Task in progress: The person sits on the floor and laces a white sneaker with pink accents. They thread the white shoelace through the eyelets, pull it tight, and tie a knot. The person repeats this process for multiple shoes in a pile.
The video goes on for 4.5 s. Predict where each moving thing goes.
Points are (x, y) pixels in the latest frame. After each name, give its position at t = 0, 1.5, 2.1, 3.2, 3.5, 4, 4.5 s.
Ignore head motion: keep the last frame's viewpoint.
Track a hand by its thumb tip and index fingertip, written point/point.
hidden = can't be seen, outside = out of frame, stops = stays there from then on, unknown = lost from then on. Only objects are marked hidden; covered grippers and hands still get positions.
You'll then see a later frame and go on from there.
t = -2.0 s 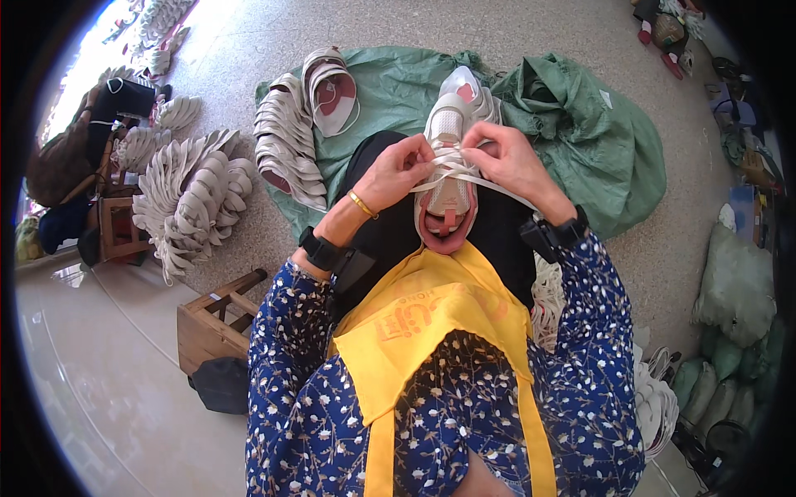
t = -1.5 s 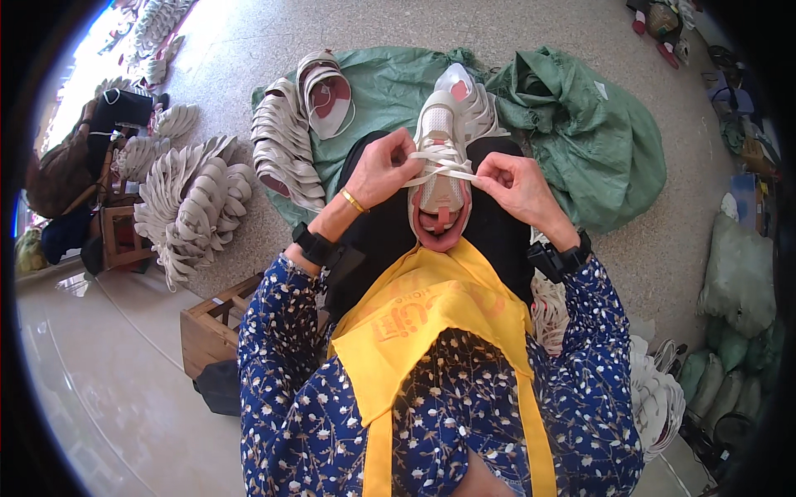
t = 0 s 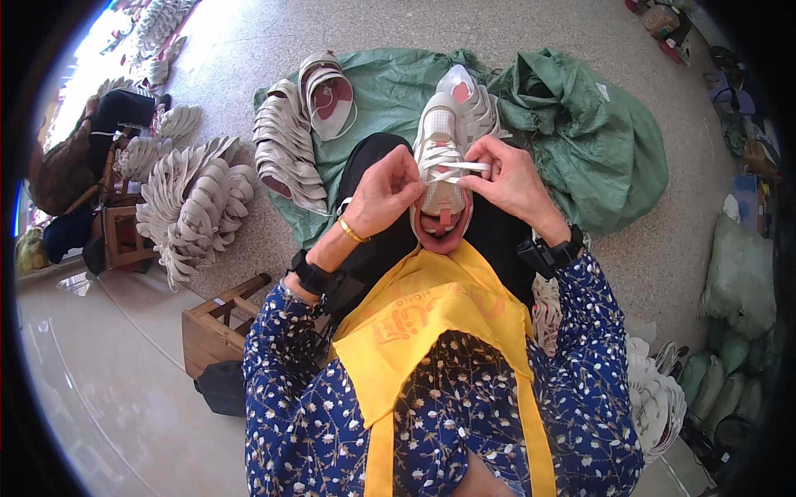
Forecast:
white shoelace: (443, 168) (437, 171) (444, 171) (431, 175) (418, 180) (395, 171) (425, 156)
left hand: (424, 186)/(413, 179) (365, 177)/(361, 175) (398, 115)/(399, 108) (367, 143)/(356, 151) (359, 155)/(341, 160) (439, 203)/(443, 186) (415, 181)/(409, 181)
right hand: (466, 179)/(475, 161) (469, 181)/(480, 184) (471, 192)/(471, 194) (517, 208)/(515, 209) (472, 204)/(470, 204) (448, 197)/(451, 195) (455, 194)/(460, 185)

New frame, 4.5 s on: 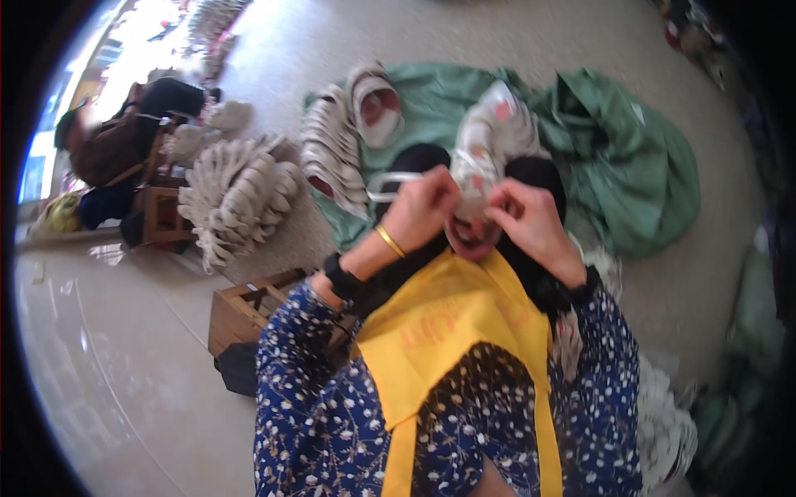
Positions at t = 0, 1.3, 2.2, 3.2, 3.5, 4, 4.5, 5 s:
white shoelace: (465, 171) (478, 171) (481, 171) (481, 177) (479, 179) (478, 178) (494, 181) (497, 186)
left hand: (455, 195)/(449, 194) (463, 184)/(459, 182) (467, 182)/(469, 178) (469, 185)/(463, 172) (452, 180)/(450, 170) (403, 138)/(403, 136) (464, 170)/(468, 157) (473, 179)/(479, 172)
right hand: (492, 211)/(497, 203) (485, 228)/(482, 222) (492, 220)/(491, 212) (516, 179)/(517, 173) (512, 191)/(522, 191) (586, 176)/(580, 184) (680, 242)/(678, 248) (608, 219)/(609, 219)

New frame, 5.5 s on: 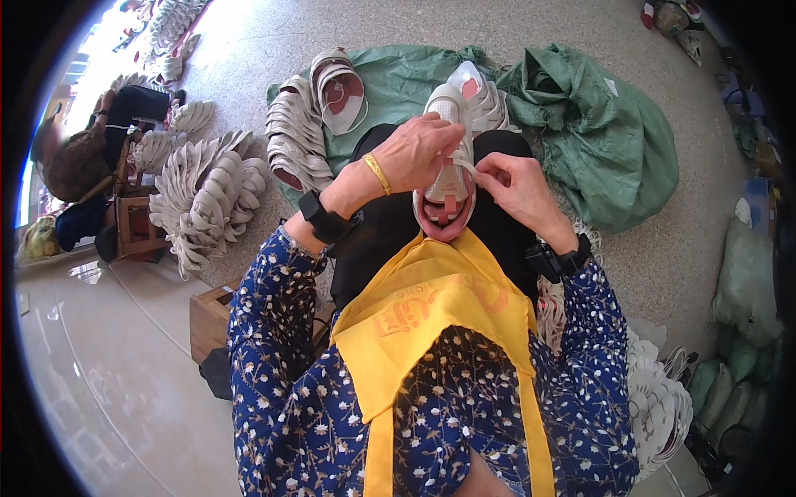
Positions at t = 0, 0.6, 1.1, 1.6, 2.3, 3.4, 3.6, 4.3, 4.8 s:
white shoelace: (460, 158) (442, 145) (440, 148) (449, 154) (448, 143) stops
left hand: (438, 155)/(446, 147) (410, 133)/(407, 124) (425, 159)/(420, 159) (419, 145)/(414, 147) (445, 185)/(433, 173) (451, 210)/(450, 194) (447, 200)/(443, 193) (429, 160)/(430, 151) (434, 159)/(428, 153)
right hand: (478, 174)/(480, 173) (458, 141)/(452, 135) (453, 157)/(451, 162) (567, 151)/(565, 167) (466, 162)/(471, 161) (460, 157)/(463, 160) (457, 156)/(458, 162) stops

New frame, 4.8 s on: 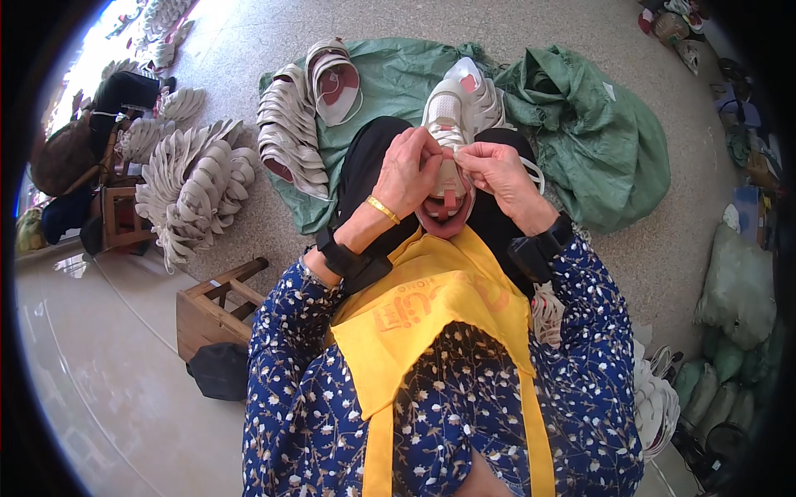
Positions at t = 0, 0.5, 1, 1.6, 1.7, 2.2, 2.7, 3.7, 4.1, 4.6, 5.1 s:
white shoelace: (448, 144) (453, 141) (438, 152) (432, 150) (439, 153) (442, 151) (443, 151) (449, 154) stops
left hand: (438, 156)/(432, 150) (443, 157)/(440, 150) (357, 151)/(354, 151) (257, 208)/(249, 206) (285, 187)/(276, 183) (388, 163)/(384, 161) (374, 169)/(367, 167) (247, 193)/(243, 193) (236, 190)/(232, 191) (244, 185)/(242, 185) (269, 125)/(270, 128)
right hand: (457, 154)/(456, 158) (456, 152)/(473, 159) (473, 149)/(477, 148) (477, 162)/(476, 145) (481, 168)/(482, 152) (496, 165)/(497, 163) (514, 165)/(516, 162) (599, 189)/(598, 186) (608, 193)/(606, 189) (579, 189)/(581, 196) (606, 142)/(601, 137)

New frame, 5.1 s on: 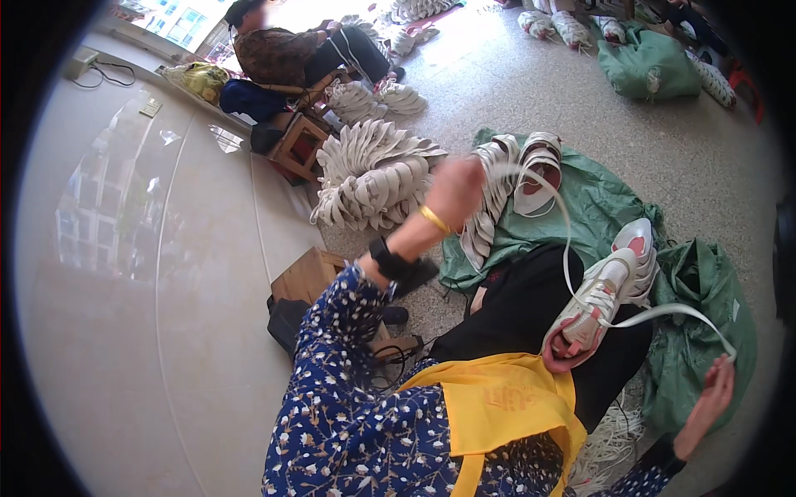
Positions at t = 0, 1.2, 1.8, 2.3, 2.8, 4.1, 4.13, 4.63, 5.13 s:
white shoelace: (596, 309) (598, 302) (600, 304) (598, 304) (600, 305) (602, 298) (602, 297) (596, 287) (601, 321)
left hand: (481, 184)/(480, 187) (571, 293)/(562, 288) (576, 301)/(574, 296) (573, 299)/(563, 290) (573, 299)/(560, 287) (574, 305)/(577, 297) (575, 305)/(577, 297) (572, 301)/(576, 295) (587, 307)/(590, 301)
right hand: (715, 361)/(713, 354) (619, 329)/(620, 324) (615, 330)/(617, 328) (611, 326)/(614, 326) (607, 338)/(621, 333) (601, 328)/(606, 326) (598, 329)/(602, 328) (584, 309)/(588, 306) (613, 373)/(619, 380)

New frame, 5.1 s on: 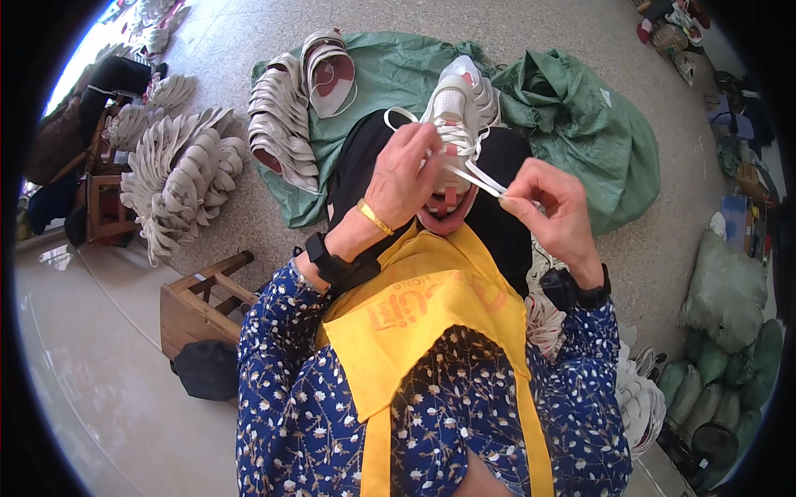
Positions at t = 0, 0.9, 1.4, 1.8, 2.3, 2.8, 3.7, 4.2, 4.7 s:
left hand: (437, 155)/(436, 147) (356, 176)/(348, 181) (411, 166)/(406, 157) (403, 133)/(397, 133) (420, 140)/(408, 154) (419, 139)/(411, 151) (406, 156)/(387, 145) (378, 157)/(363, 151) (404, 154)/(394, 143)
right hand: (506, 198)/(518, 202) (570, 221)/(571, 232) (491, 191)/(490, 190) (489, 192)/(489, 195) (483, 149)/(486, 135) (477, 174)/(476, 179) (496, 142)/(496, 160) (487, 139)/(490, 162) (496, 181)/(498, 180)

